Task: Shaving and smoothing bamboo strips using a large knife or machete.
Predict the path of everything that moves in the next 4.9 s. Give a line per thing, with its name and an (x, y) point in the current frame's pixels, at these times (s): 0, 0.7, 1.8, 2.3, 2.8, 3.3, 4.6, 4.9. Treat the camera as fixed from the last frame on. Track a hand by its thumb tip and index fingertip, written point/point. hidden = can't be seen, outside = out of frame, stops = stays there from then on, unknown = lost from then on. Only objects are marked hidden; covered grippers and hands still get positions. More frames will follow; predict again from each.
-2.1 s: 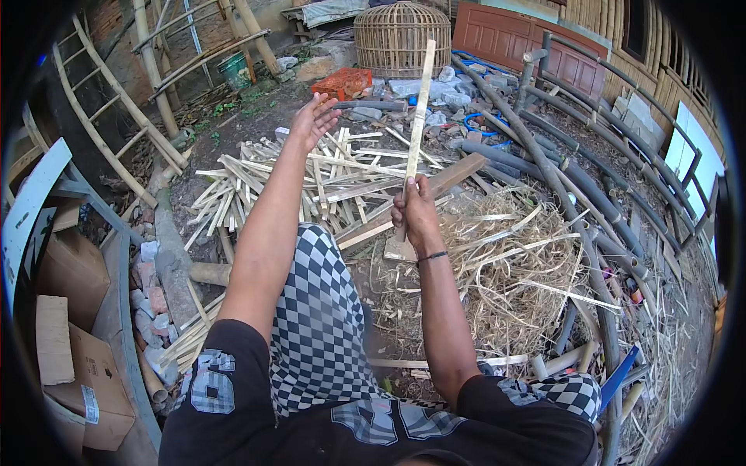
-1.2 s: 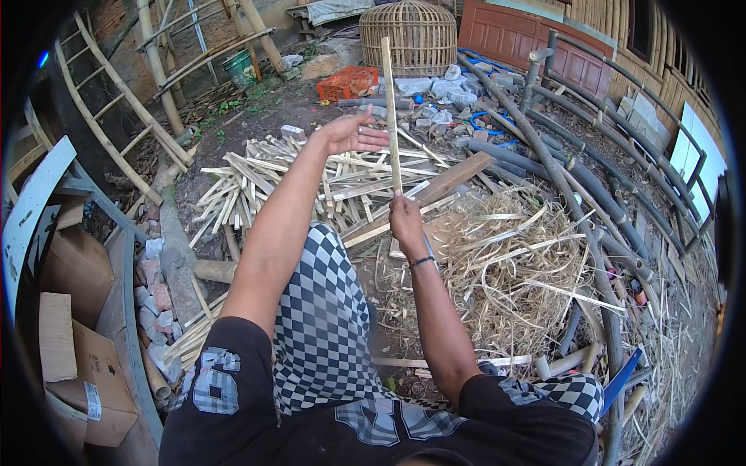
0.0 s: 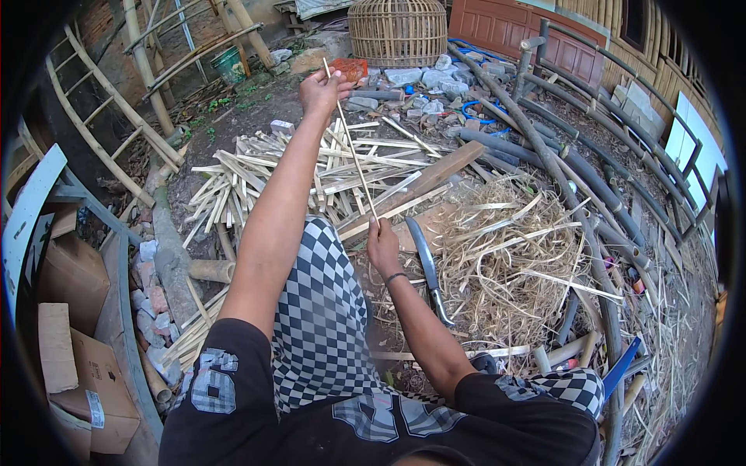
thin flat bamboo strip: (351, 142) (356, 137) (358, 135) (358, 128) (354, 130) (357, 140) (346, 186) (363, 179)
left hand: (340, 70)/(337, 67) (328, 64)/(327, 62) (340, 69)/(331, 66) (340, 65)/(344, 60) (326, 59)/(334, 58) (317, 38)/(327, 68) (315, 198)/(334, 188) (323, 134)/(329, 123)
right hand: (372, 216)/(375, 227) (379, 207)/(387, 214) (381, 202)/(375, 220) (385, 198)/(383, 223) (380, 194)/(381, 224) (376, 206)/(379, 217) (361, 181)/(351, 180) (371, 173)/(355, 180)

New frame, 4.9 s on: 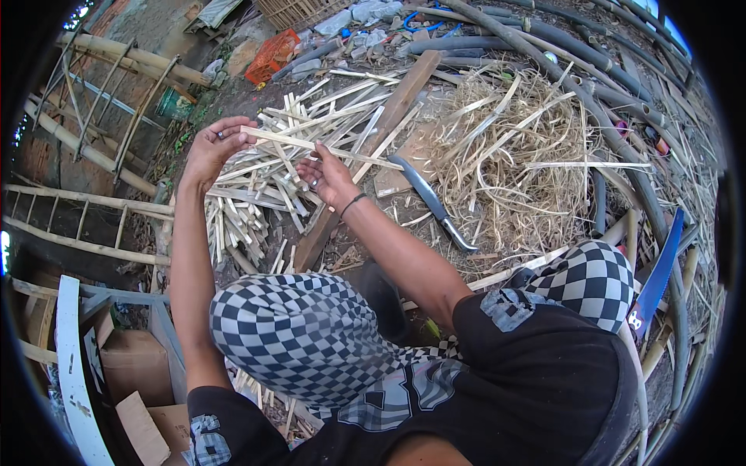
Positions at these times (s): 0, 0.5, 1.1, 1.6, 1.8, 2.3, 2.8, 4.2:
thin flat bamboo strip: (312, 147) (312, 146) (324, 161) (297, 181) (302, 182) (316, 181) (326, 185) (317, 190)
dark steel machete: (432, 202) (432, 202) (426, 197) (460, 190) (438, 165) (317, 179) (343, 164) (351, 171)
left hand: (246, 131)/(248, 117) (255, 133)/(265, 129) (248, 168)/(274, 171) (231, 202)/(268, 196) (236, 209)/(275, 197) (241, 223)/(293, 204) (259, 237)/(302, 209) (249, 233)/(290, 210)
right hand: (320, 137)/(311, 150) (399, 200)/(410, 190) (446, 227)/(455, 212) (480, 202)/(495, 206) (460, 190)/(471, 197) (370, 216)/(373, 210) (372, 210)/(378, 207) (391, 203)/(394, 200)

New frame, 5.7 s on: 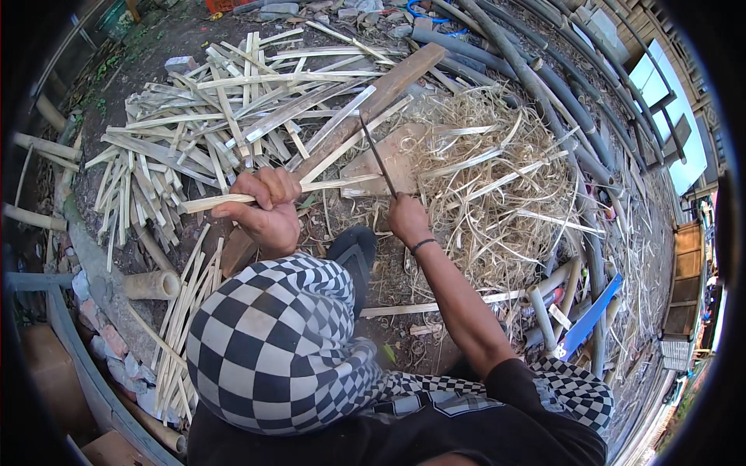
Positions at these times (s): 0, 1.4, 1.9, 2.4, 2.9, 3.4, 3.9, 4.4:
thin flat bamboo strip: (303, 188) (435, 114) (474, 145) (477, 149) (470, 146) (470, 142) (465, 135) (461, 129)
dark steel machete: (381, 167) (452, 117) (589, 123) (576, 107) (561, 97) (567, 100) (534, 93) (514, 90)
left hand: (208, 212)/(265, 197) (446, 105)/(436, 85) (479, 155)/(483, 130) (474, 165)/(480, 146) (465, 160)/(470, 144) (462, 158)/(467, 145) (462, 153)/(472, 138) (460, 145)/(466, 115)
right hand: (392, 199)/(399, 202) (446, 153)/(431, 162) (560, 165)/(554, 143) (554, 174)/(543, 149) (541, 174)/(530, 151) (544, 179)/(540, 150) (521, 174)/(513, 146) (500, 164)/(501, 128)

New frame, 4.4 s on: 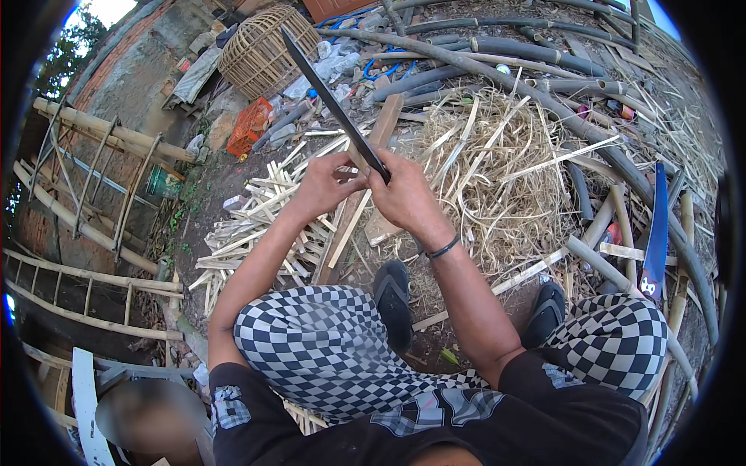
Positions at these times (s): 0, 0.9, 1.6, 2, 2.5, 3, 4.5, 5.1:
thin flat bamboo strip: (361, 164) (364, 169) (348, 156) (336, 153) (337, 174) (190, 283) hidden hidden
dark steel machete: (349, 126) (370, 126) (346, 120) (333, 129) (407, 222) (418, 215) (426, 210) (412, 216)
thick pale bamboo strip: hidden hidden hidden hidden hidden hidden (238, 276) (180, 292)
left hand: (366, 173)/(361, 154) (343, 141)/(342, 129) (339, 137)/(330, 134) (319, 135)/(310, 134) (278, 131)/(273, 126) (185, 278)/(186, 276) (253, 276)/(248, 278) (147, 300)/(152, 304)
right hand: (376, 169)/(366, 148) (375, 158)/(372, 155) (359, 161)/(359, 160) (349, 172)/(351, 173) (416, 251)/(420, 249) (430, 233)/(434, 239) (447, 237)/(458, 237) (426, 225)/(435, 231)

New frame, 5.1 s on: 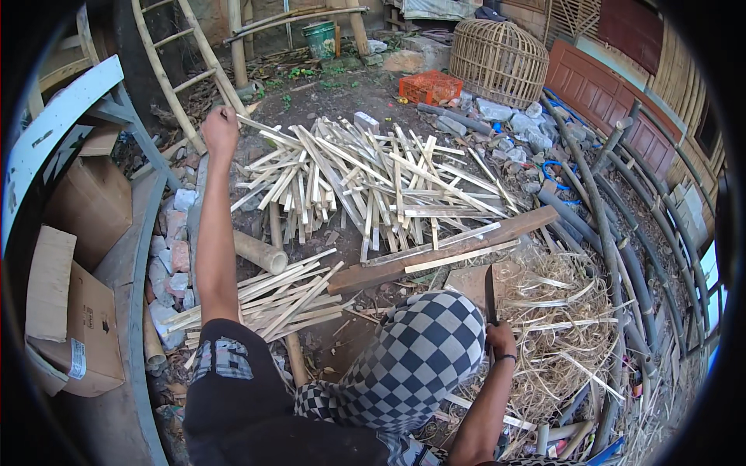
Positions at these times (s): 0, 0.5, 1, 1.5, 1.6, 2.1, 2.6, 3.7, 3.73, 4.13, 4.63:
dark steel machete: (491, 303) (552, 227) (587, 233) (582, 237) (582, 238) (601, 273) (594, 265) (625, 235) (623, 235) (609, 241) (614, 246)
thick pale bamboo strip: (270, 132) (445, 153) (606, 254) (580, 253) (579, 244) (589, 214) (623, 204) (557, 270) (554, 271) (555, 277) (558, 285)
left hand: (235, 100)/(233, 108) outside (643, 218)/(620, 203) (589, 256)/(601, 228) (591, 238)/(599, 220) (593, 199)/(603, 188) (602, 224)/(624, 223) (564, 270)/(569, 253) (561, 270)/(568, 254) (566, 275)/(573, 260) (573, 278)/(579, 261)
right hand: (492, 320)/(490, 329) (534, 248)/(529, 260) (548, 254)/(554, 253) (542, 256)/(550, 257) (543, 254)/(554, 253) (578, 269)/(575, 271) (571, 267)/(567, 270) (599, 283)/(603, 267) (597, 283)/(601, 267) (589, 287)/(593, 272) (593, 289)/(598, 271)

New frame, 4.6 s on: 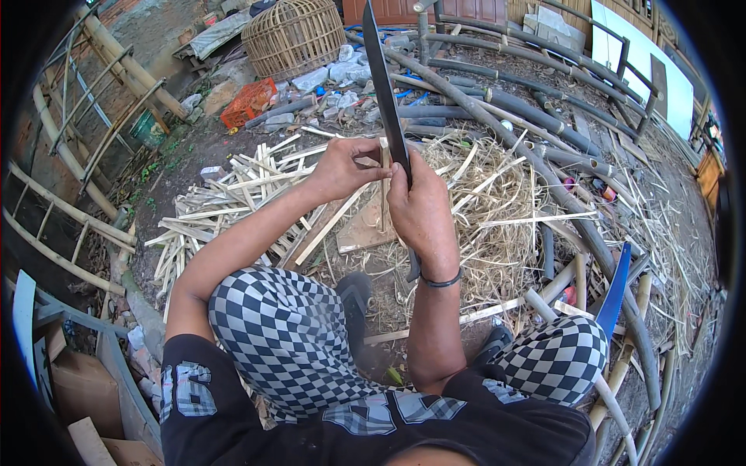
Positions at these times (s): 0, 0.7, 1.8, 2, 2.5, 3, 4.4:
dark steel machete: (389, 114) (391, 115) (391, 108) (389, 108) (385, 107) (386, 110) (376, 140)
left hand: (391, 169)/(390, 150) (387, 176)/(389, 157) (388, 178)/(393, 155) (388, 177)/(393, 156) (387, 177)/(393, 163) (389, 171)/(384, 163) (381, 189)/(391, 177)
right hand: (398, 164)/(398, 145) (401, 165)/(401, 145) (399, 166)/(399, 143) (399, 166)/(399, 145) (398, 167)/(398, 146) (397, 168)/(397, 139) (388, 185)/(390, 168)

